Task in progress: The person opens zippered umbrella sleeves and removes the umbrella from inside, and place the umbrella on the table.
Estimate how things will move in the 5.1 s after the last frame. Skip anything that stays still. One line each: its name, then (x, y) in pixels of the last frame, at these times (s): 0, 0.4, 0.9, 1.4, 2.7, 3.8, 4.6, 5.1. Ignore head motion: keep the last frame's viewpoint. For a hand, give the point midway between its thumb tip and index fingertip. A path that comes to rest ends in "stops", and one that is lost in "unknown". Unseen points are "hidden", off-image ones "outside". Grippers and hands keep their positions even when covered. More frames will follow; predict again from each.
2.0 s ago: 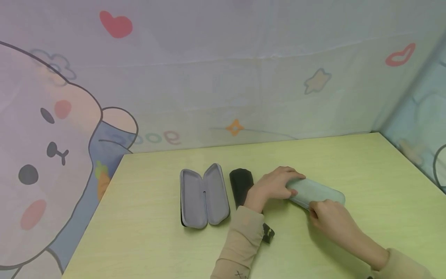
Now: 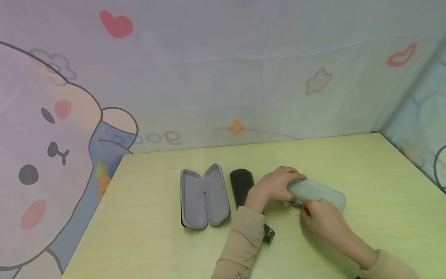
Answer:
left hand: (294, 184) (295, 185) (299, 188) (300, 188) (305, 180) (307, 176) (307, 183) (301, 185)
right hand: (300, 210) (305, 208) (321, 185) (316, 184) (317, 185) (317, 184) (311, 180) (305, 183)

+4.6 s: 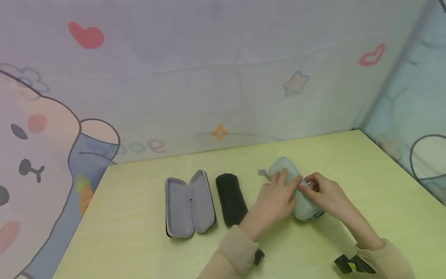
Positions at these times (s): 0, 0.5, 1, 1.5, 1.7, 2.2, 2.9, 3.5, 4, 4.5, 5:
light blue zippered umbrella case: (296, 189) (293, 190) (290, 192) (288, 193) (287, 195) stops
left hand: (291, 184) (285, 186) (279, 187) (273, 188) (271, 189) (268, 192) (266, 194) (262, 198) stops
right hand: (295, 180) (289, 184) (281, 189) (279, 189) (283, 187) (294, 182) (291, 183) (291, 190) (291, 192) (292, 191) (292, 186)

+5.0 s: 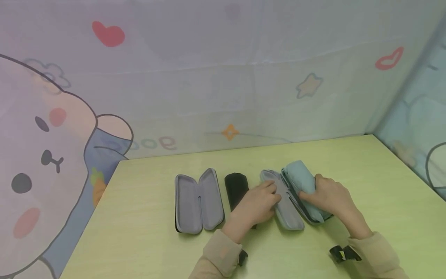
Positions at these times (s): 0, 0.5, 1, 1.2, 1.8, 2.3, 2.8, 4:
light blue folded umbrella: (308, 191) (313, 185) (318, 181) (323, 179) (333, 178) (340, 179) (341, 183) (337, 189)
right hand: (301, 188) (305, 180) (311, 176) (315, 174) (325, 172) (330, 173) (332, 176) (329, 182)

